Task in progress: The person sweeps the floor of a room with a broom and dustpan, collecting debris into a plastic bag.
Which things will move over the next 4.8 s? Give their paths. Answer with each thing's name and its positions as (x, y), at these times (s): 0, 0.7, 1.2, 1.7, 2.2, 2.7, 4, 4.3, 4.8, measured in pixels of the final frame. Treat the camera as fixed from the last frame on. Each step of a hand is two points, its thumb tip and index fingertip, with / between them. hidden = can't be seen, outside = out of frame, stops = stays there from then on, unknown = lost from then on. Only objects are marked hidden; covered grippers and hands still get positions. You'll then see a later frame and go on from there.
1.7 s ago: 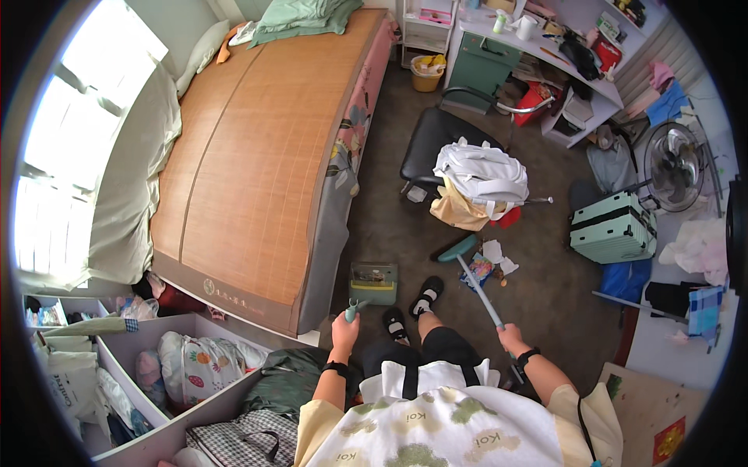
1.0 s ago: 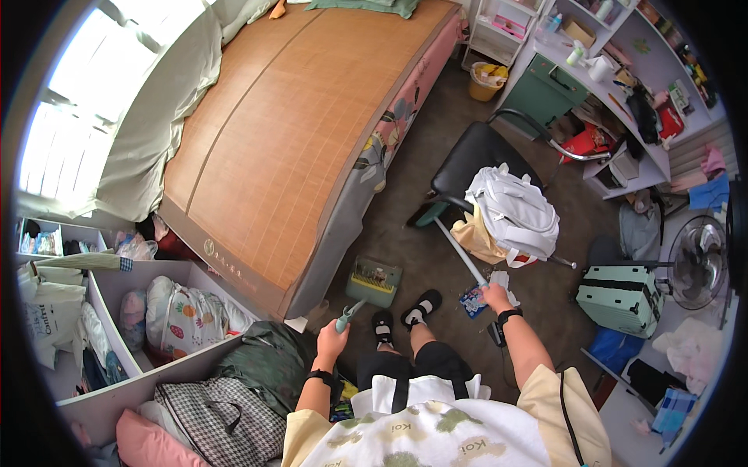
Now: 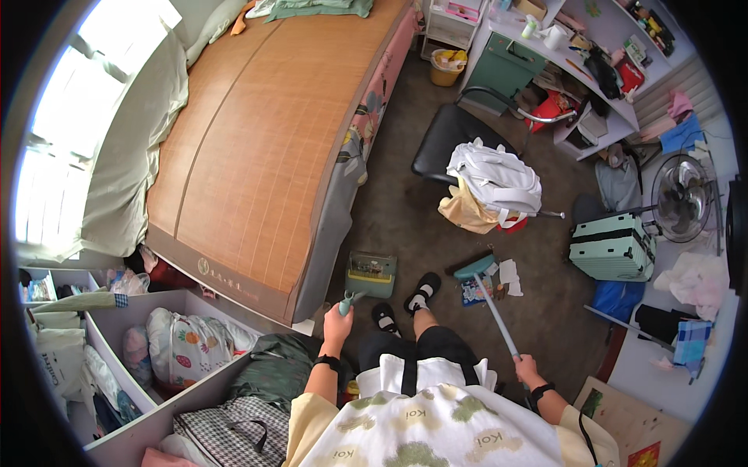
teal broom: (486, 297) (431, 228) (467, 274) (467, 280) (389, 233) (441, 258) (490, 280) (510, 278) (530, 307)
green long-handled dustpan: (370, 277) (370, 271) (374, 276) (373, 280) (375, 271) (381, 276) (409, 296) (432, 301) (468, 302)
left hand: (351, 307)/(346, 307) (353, 304)/(346, 307) (346, 302)/(341, 302) (353, 305)/(348, 304) (355, 313)/(348, 315) (348, 306)/(342, 306) (364, 334)/(357, 333) (391, 354)/(382, 352) (423, 344)/(410, 344)
right hand: (514, 355)/(516, 361) (469, 266)/(475, 269) (497, 322)/(501, 330) (501, 338)/(505, 339) (434, 274)/(439, 269) (476, 302)/(481, 299) (504, 322)/(505, 320) (525, 317)/(523, 315) (541, 346)/(542, 344)

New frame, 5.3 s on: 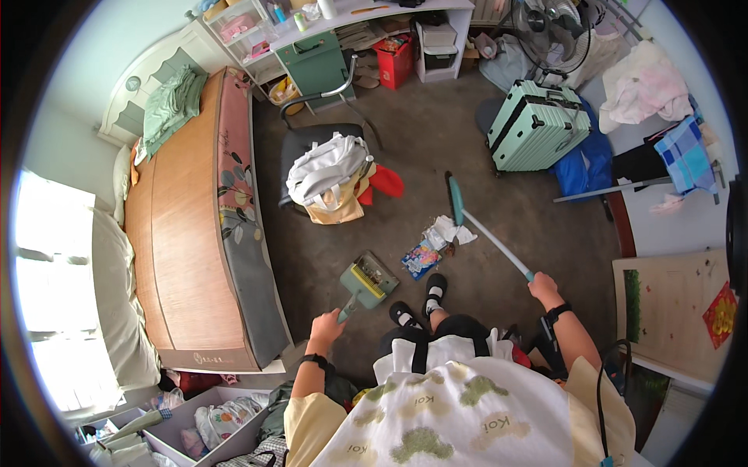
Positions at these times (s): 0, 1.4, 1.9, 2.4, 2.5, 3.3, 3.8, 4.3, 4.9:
teal broom: (482, 230) (401, 286) (429, 286) (426, 278) (413, 285) (403, 298) (421, 272) (385, 303) (401, 293)
green long-handled dustpan: (368, 281) (365, 290) (364, 295) (356, 306) stops
right hand: (530, 284)/(536, 280) (446, 325)/(446, 320) (482, 320)/(488, 319) (462, 308)/(462, 305) (456, 312)/(455, 309) (469, 315)/(469, 309) (471, 303)/(471, 300) (445, 324)/(445, 320) (476, 310)/(479, 306)

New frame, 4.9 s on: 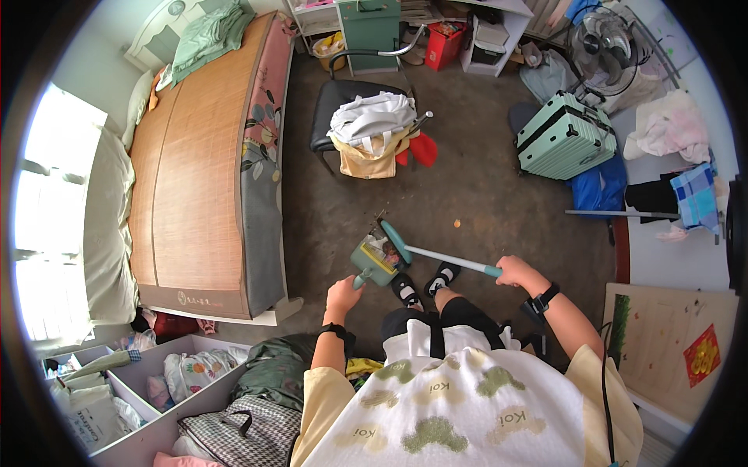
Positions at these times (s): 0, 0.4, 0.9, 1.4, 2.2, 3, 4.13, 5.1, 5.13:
teal broom: (429, 253) (434, 238) (410, 266) (416, 267) (443, 240) (496, 210) (536, 131) (529, 120) (529, 119)
green long-handled dustpan: (376, 260) (377, 260) (374, 262) (373, 264) (376, 262) (434, 222) (499, 88) (487, 40) (487, 40)
left hand: (363, 285)/(356, 283) (363, 286)/(356, 283) (362, 286)/(354, 283) (361, 285)/(354, 283) (361, 289)/(353, 286) (400, 267)/(388, 268) (475, 107)/(464, 110) (469, 47)/(461, 52) (469, 47)/(461, 52)
right hand: (501, 283)/(503, 280) (468, 274)/(468, 272) (474, 292)/(472, 288) (499, 284)/(497, 280) (492, 270)/(491, 261) (532, 244)/(534, 237) (566, 146)/(566, 147) (576, 141)/(576, 139) (577, 141)/(576, 138)

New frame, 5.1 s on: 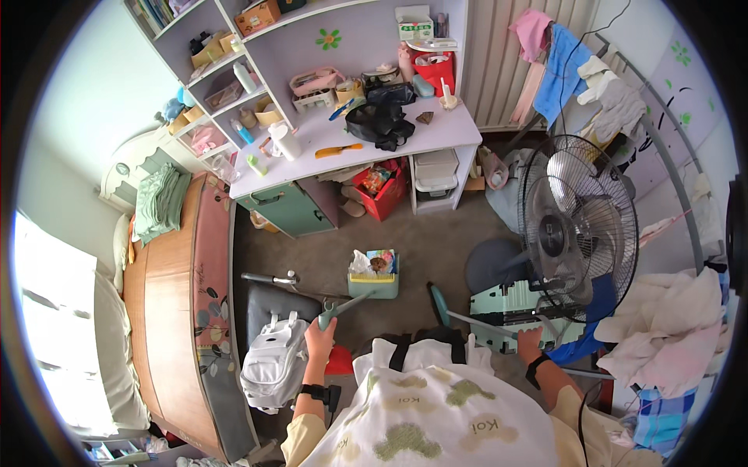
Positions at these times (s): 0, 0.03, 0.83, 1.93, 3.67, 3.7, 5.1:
teal broom: (464, 319) (464, 318) (435, 301) stops
green long-handled dustpan: (373, 278) (373, 277) (362, 261) (333, 252) (277, 250) (275, 250) (263, 256)
left hand: (334, 319)/(328, 321) (335, 318)/(329, 320) (325, 275)/(319, 277) (322, 249)/(318, 248) (243, 284)/(245, 288) (242, 280)/(243, 284) (204, 253)/(206, 256)
right hand: (522, 343)/(523, 337) (522, 343)/(523, 337) (391, 272)/(389, 265) (348, 216)/(353, 219) (273, 207)/(280, 205) (271, 207)/(278, 204) (230, 276)/(237, 277)

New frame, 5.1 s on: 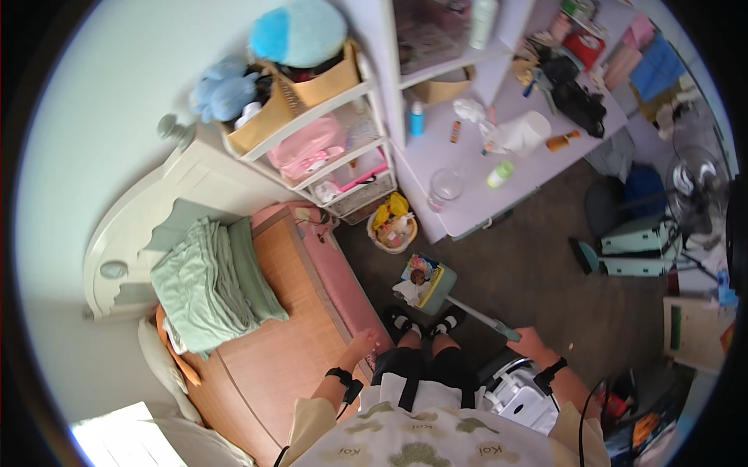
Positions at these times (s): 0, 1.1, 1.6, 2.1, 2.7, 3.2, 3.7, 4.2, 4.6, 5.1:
green long-handled dustpan: (429, 286) (510, 280) stops
yellow waste bin: (393, 229) (393, 229) (393, 229) (393, 229) (393, 229) (392, 230) (404, 254) (433, 291) stops
translucent plastic trash bag: (394, 231) (394, 231) (394, 231) (394, 231) (394, 231) (393, 233) (406, 257) (434, 294) stops
left hand: (375, 332)/(375, 333) (376, 285)/(377, 288) (324, 262)/(324, 260) (334, 259)/(334, 258) (331, 264)/(332, 263) (330, 264)/(331, 263) (328, 262)/(329, 261) (326, 257)/(327, 256) stops
right hand: (509, 342)/(512, 336) (550, 325)/(544, 331) (564, 324)/(563, 329) (465, 303)/(478, 298) (404, 260)/(412, 257) (404, 249)/(414, 249) (418, 274)/(425, 274) (450, 306)/(451, 307) (459, 308)/(458, 311) (452, 304)/(453, 307)

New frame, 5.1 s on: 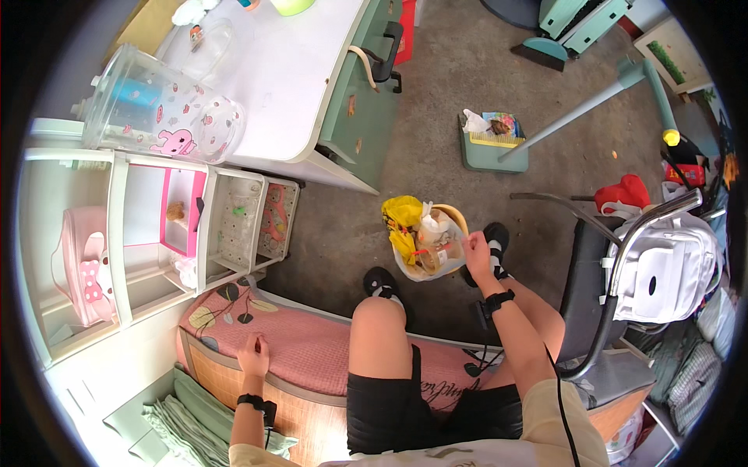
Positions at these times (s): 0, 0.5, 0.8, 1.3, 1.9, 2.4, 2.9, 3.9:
crumpled yellow plastic bag: (401, 221) (401, 221) (401, 221) (402, 217) (416, 238) (415, 239) (416, 249) (431, 258)
left hand: (259, 337)/(260, 336) (372, 269)/(371, 266) (399, 261)/(397, 259) (393, 216)/(385, 204) (413, 276)/(425, 265) (410, 281)/(425, 271) (400, 237)/(401, 239) (407, 250)/(414, 245)
right hand: (465, 239)/(470, 241) (469, 245)/(473, 247) (472, 254)/(475, 257) (463, 243)/(463, 244) (458, 245)/(456, 244) (431, 262)/(428, 253) (438, 267)/(433, 256) (441, 266)/(439, 263)

